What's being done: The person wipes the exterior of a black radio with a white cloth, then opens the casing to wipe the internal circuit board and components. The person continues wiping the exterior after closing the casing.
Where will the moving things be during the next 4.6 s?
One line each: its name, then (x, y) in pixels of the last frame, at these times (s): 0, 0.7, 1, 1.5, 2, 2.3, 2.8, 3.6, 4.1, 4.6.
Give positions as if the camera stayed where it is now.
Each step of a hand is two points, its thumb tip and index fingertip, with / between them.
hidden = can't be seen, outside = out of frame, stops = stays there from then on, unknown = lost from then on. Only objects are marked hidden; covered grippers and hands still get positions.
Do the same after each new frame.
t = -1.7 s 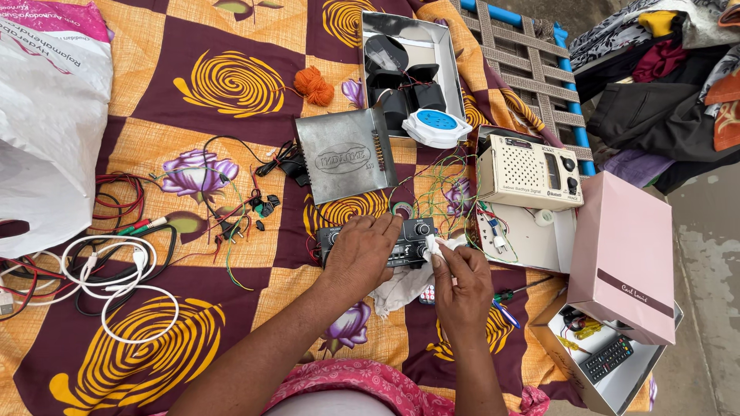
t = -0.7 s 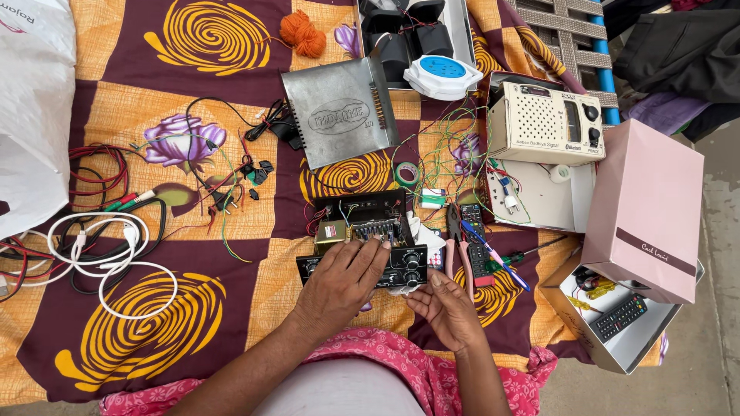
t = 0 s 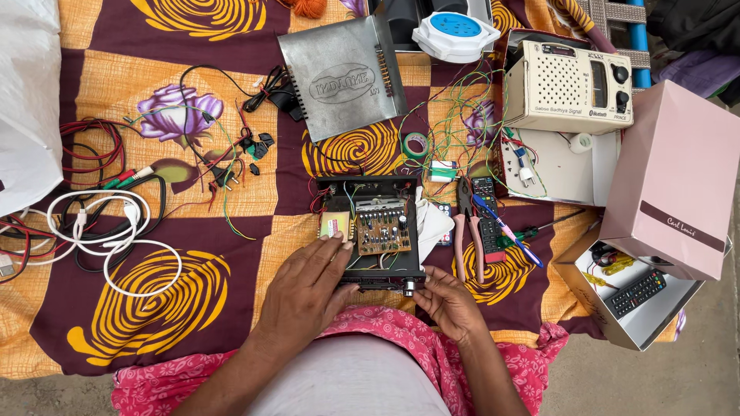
black radio: (369, 233) (367, 240) (370, 245) (371, 251) (365, 237) (365, 230) stops
white cloth: (432, 226) (432, 226) (432, 226) (432, 226) (432, 226) (424, 223) (421, 240) (435, 241) (422, 240) (423, 240)
left hand: (353, 289)/(347, 246) (329, 184)/(317, 199) (318, 183)/(323, 203) (315, 176)/(330, 194) (315, 180)/(325, 184) (305, 182)/(322, 181) (306, 185)/(326, 178) (314, 185)/(332, 179) stops
right hand: (427, 276)/(420, 269) (418, 277)/(407, 257) (417, 282)/(409, 265) (419, 286)/(410, 266) (414, 271)/(407, 251) (427, 259)/(427, 230) (430, 268)/(439, 258) (438, 259)/(441, 252) (426, 250)/(428, 242) (414, 262)/(417, 255)

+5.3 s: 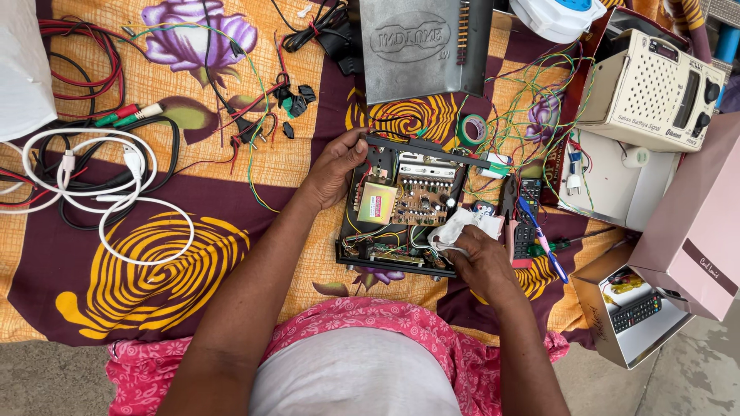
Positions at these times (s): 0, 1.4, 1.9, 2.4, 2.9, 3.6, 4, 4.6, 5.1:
white cloth: (465, 228) (459, 225) (460, 230) (464, 226) (461, 230) (458, 229) (457, 229) (454, 228) (445, 236)
right hand: (445, 254)/(448, 244) (437, 234)/(442, 228) (442, 239)/(445, 231) (459, 248)/(455, 230) (449, 253)/(439, 232) (446, 253)/(439, 236) (441, 246)/(437, 230) (432, 239)/(440, 232) (432, 238)/(444, 231)

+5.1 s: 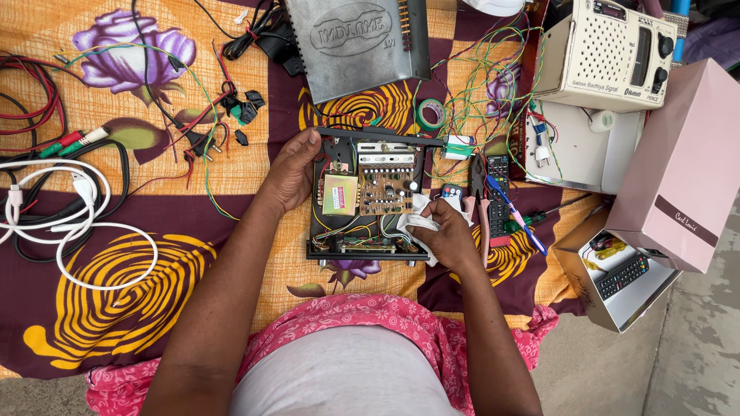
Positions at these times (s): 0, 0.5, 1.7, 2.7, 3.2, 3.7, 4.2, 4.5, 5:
white cloth: (423, 224) (419, 222) (427, 219) (425, 220) (421, 218) (425, 215) (422, 217) (422, 208) (421, 222)
right hand: (409, 228)/(420, 220) (411, 220)/(414, 213) (413, 234)/(417, 214) (415, 229)/(417, 215) (404, 223)/(412, 213) (410, 221)/(412, 216) (416, 222)/(422, 211) (414, 229)/(416, 212) (413, 231)/(406, 228)

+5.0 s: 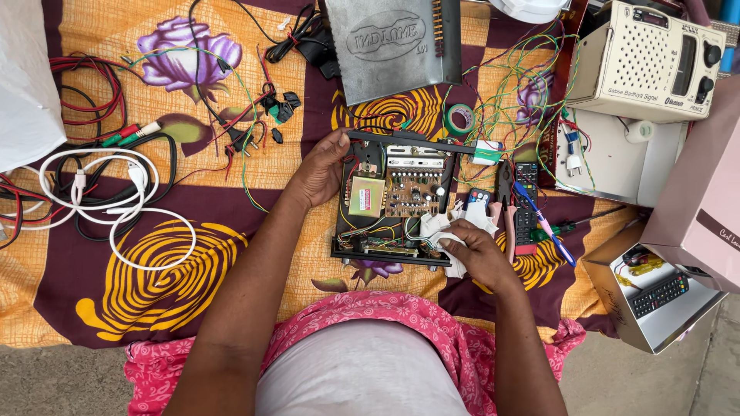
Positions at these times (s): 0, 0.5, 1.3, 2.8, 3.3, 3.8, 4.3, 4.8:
black radio: (395, 199) (396, 199) (395, 203) (412, 209) (425, 208) (429, 171) (428, 173) (421, 176)
white cloth: (451, 233) (456, 232) (443, 228) (462, 276) (464, 263) (531, 201) (489, 191) (537, 242)
left hand: (344, 135)/(362, 133) (342, 136)/(359, 132) (344, 134)/(364, 137) (394, 264)/(412, 217) (406, 259)/(429, 189) (395, 212)/(412, 129) (406, 209)/(419, 131) (400, 208)/(410, 131)
right hand: (442, 242)/(435, 239) (450, 242)/(439, 239) (438, 227)/(430, 229) (460, 231)/(444, 230) (479, 210)/(458, 213) (542, 204)/(564, 171) (497, 195)/(505, 178) (581, 233)/(599, 216)

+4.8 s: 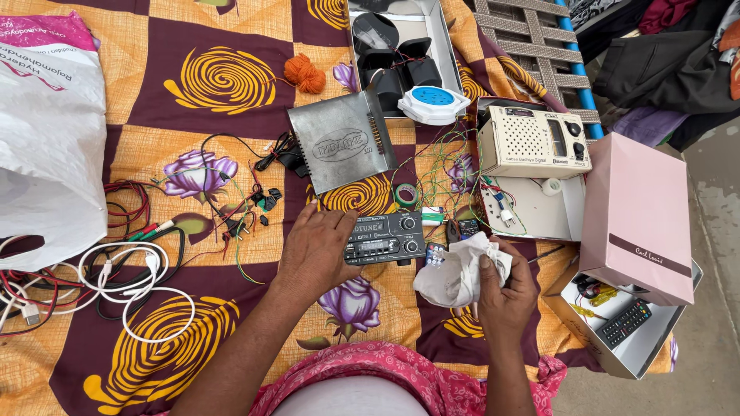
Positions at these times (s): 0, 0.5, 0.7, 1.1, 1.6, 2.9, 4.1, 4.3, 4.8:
white cloth: (459, 272) (388, 242) (379, 230) (440, 252) (412, 242) (418, 248) (417, 252) (434, 247) (412, 223)
right hand: (484, 257)/(491, 243) (388, 272)/(394, 238) (377, 264)/(377, 231) (476, 236)/(475, 220) (435, 247)/(409, 231) (437, 250)/(421, 225) (437, 263)/(420, 237) (463, 246)/(447, 222) (431, 232)/(413, 212)

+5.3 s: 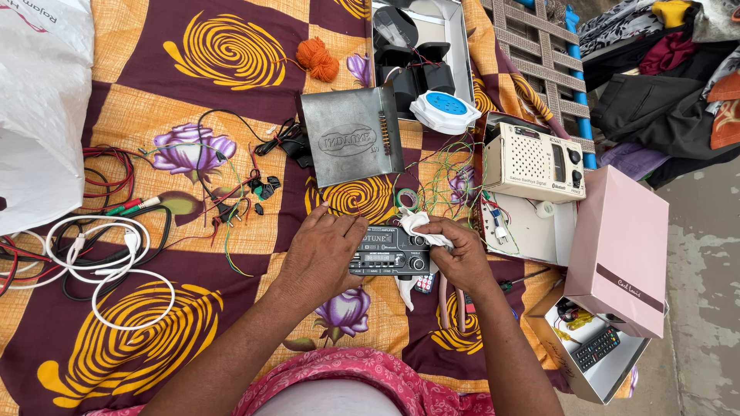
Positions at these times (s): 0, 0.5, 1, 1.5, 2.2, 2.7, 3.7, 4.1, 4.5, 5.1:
white cloth: (419, 237) (425, 254) (424, 251) (414, 256) (411, 237) (409, 246) (431, 266) (423, 284) stops
right hand: (437, 249)/(417, 230) (446, 273)/(422, 252) (446, 270)/(408, 249) (427, 276)/(411, 244) (407, 274)/(410, 236) (406, 287)/(402, 251) (441, 242)/(427, 232) (444, 268)/(435, 252) (436, 277)/(429, 262) (432, 269)/(429, 257)

